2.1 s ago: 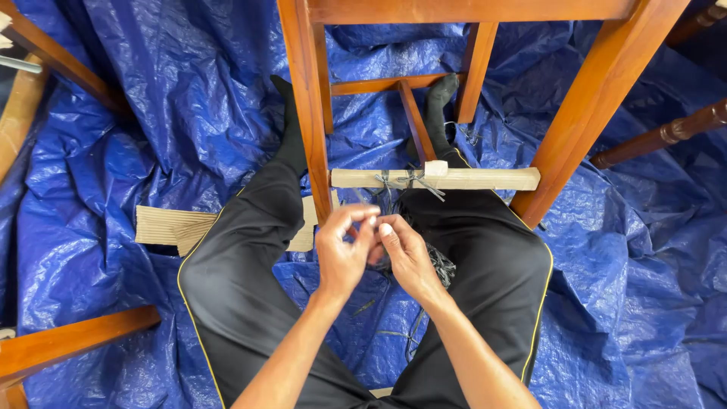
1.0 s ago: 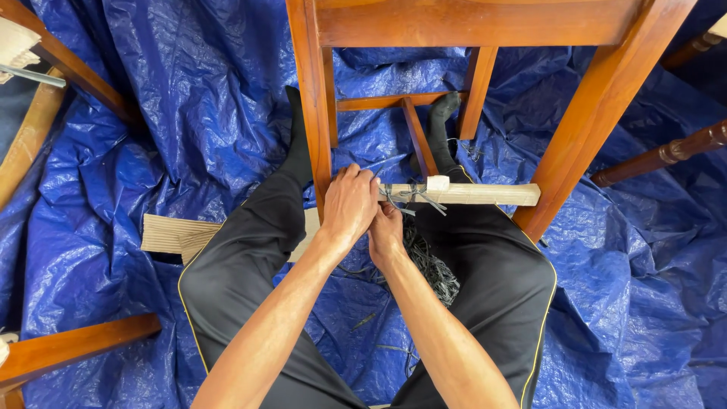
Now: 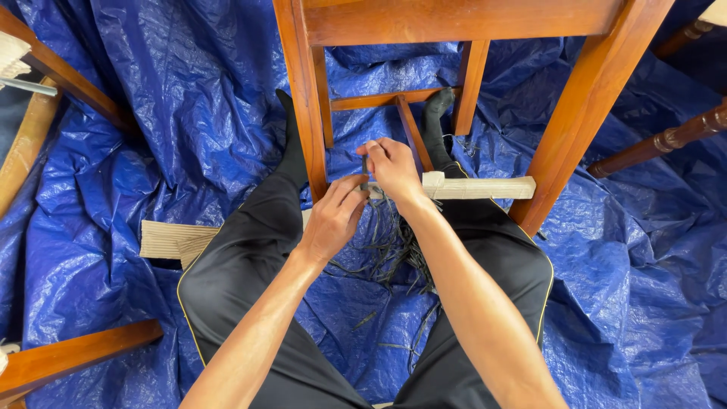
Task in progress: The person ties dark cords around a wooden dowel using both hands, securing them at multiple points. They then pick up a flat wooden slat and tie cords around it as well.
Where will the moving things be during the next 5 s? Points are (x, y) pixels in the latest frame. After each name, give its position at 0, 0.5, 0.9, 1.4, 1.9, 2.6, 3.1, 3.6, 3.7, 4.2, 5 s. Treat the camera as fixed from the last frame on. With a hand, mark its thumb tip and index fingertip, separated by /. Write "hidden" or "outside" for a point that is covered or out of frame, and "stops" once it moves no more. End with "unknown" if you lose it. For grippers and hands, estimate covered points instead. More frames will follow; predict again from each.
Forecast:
dark grey cord strip: (365, 180) (367, 197) (367, 191) (368, 197) (364, 199) (361, 203) (362, 191) (367, 186) (364, 192) stops
left hand: (365, 199)/(366, 191) (365, 191)/(364, 188) (363, 189)/(361, 190) (364, 195)/(362, 191) (361, 218)/(361, 227) (360, 213)/(361, 212) (357, 196)/(355, 204) (356, 176)/(356, 172) (345, 174)/(348, 167) (366, 197)/(362, 200) (352, 216)/(356, 222)
right hand: (372, 140)/(361, 151) (382, 214)/(371, 221) (362, 206)/(352, 212) (366, 214)/(358, 221) (364, 238)/(365, 241) (371, 197)/(362, 189) (366, 180)/(370, 177) (366, 181)/(366, 190) (367, 182)/(367, 191) (375, 194)/(366, 187) (375, 160)/(379, 163)

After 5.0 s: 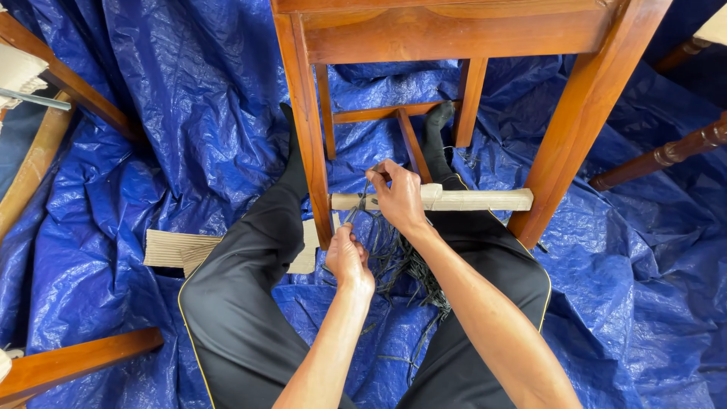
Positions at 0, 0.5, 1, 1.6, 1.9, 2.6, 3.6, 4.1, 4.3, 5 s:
left hand: (348, 225)/(352, 231) (362, 222)/(356, 225) (360, 199)/(358, 192) (358, 207)/(358, 201) (359, 204)/(357, 200) (359, 202)/(359, 196) (354, 205)/(351, 201) (350, 196)/(350, 194) (346, 221)/(344, 204) (346, 276)/(347, 266)
right hand: (370, 170)/(374, 174) (367, 222)/(366, 209) (367, 213)/(367, 206) (365, 216)/(364, 209) (366, 207)/(367, 208) (358, 209)/(362, 203) (361, 211)/(360, 214) (373, 230)/(374, 233) (377, 264)/(388, 254) (387, 261)/(395, 250)

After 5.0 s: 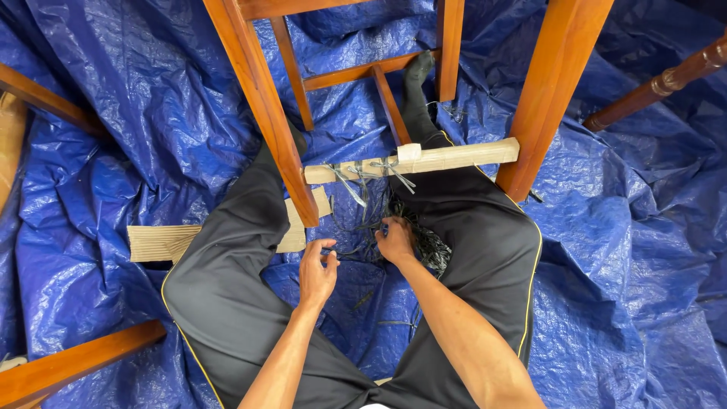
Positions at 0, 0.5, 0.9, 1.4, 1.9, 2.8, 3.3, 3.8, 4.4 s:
dark grey cord strip: (383, 229) (387, 227) (398, 231) (448, 212) (440, 173) (441, 167) (444, 154) (441, 158) (436, 153)
left hand: (333, 252)/(333, 242) (350, 248)/(354, 244) (404, 234)/(406, 244) (442, 228)/(437, 223) (437, 156)/(439, 144) (446, 146)/(445, 140) (440, 157)/(442, 149) (440, 144)/(439, 139) (437, 135)/(429, 136)
right hand: (378, 232)/(386, 219) (389, 232)/(388, 226) (423, 247)/(421, 235) (453, 208)/(445, 204) (443, 161)/(436, 157) (441, 176)/(431, 185) (458, 115)/(450, 127) (474, 102)/(466, 95) (430, 165)/(421, 166)

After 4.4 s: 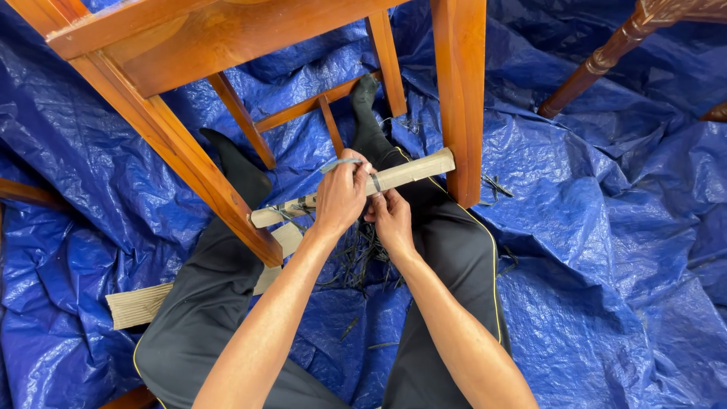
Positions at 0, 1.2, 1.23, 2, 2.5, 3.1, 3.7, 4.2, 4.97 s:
left hand: (368, 165)/(362, 167) (380, 177)/(380, 170) (382, 182)/(383, 174) (374, 169)/(366, 168) (365, 158)/(375, 157) (379, 161)/(375, 173) (359, 153)/(357, 157) (379, 180)/(377, 175) (361, 154)/(357, 153)
right hand: (375, 192)/(367, 194) (399, 213)/(395, 220) (399, 205)/(395, 212) (387, 165)/(385, 162) (375, 177)/(371, 172) (378, 177)/(378, 172) (387, 218)/(389, 219) (393, 168)/(395, 167) (377, 187)/(376, 181)

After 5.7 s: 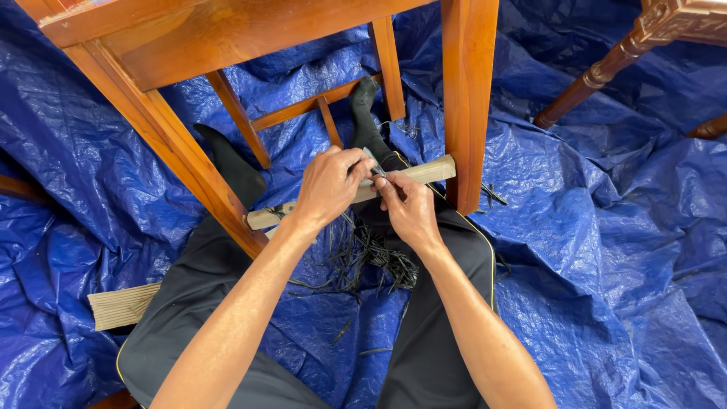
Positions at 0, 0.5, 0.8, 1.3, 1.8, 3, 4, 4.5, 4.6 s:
dark grey cord strip: (376, 172) (375, 181) (377, 178) (375, 181) (374, 181) (370, 198) stops
dark grey cord strip: hidden hidden hidden hidden hidden hidden (345, 255) (335, 245) (332, 246)
left hand: (374, 159)/(370, 162) (370, 182)/(378, 175) (374, 184)/(373, 176) (371, 172)/(381, 166) (373, 179)/(371, 179) (318, 266)/(320, 262) (318, 305)/(320, 299) (316, 302)/(319, 297) (309, 289)/(313, 287)
right hand: (377, 179)/(372, 184) (378, 185)/(374, 183) (379, 184)/(385, 175) (380, 180)/(386, 176) (379, 184)/(387, 184) (338, 266)/(340, 263) (340, 261)/(345, 246) (336, 256)/(343, 237) (332, 257)/(338, 242)

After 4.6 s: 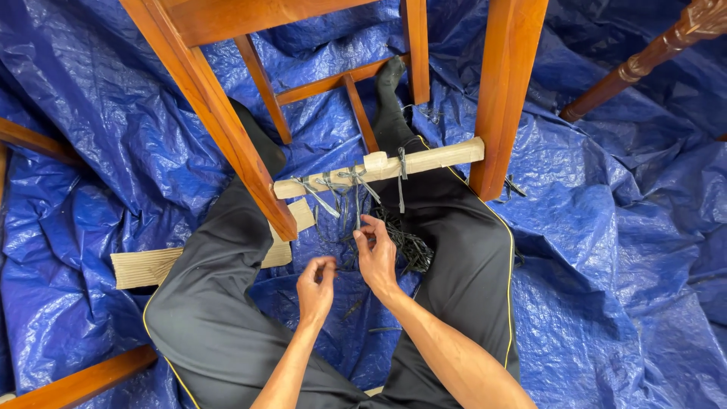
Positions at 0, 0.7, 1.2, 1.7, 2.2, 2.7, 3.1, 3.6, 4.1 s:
dark grey cord strip: (358, 222) (425, 232) (440, 185) (441, 176) (438, 164) (445, 149) (437, 145) stops
left hand: (331, 262)/(334, 261) (416, 164)/(416, 154) (432, 156)/(431, 146) (442, 139)/(434, 136) (439, 146)/(437, 141) (443, 156)/(434, 147) (438, 146)/(437, 141) (436, 136)/(429, 140) (434, 126)/(429, 133)
right hand: (357, 232)/(364, 218) (449, 203)/(445, 205) (444, 163)/(442, 159) (448, 154)/(445, 156) (439, 171)/(432, 178) (453, 110)/(444, 121) (428, 107)/(427, 106) (423, 164)/(426, 148) (434, 168)/(425, 176)

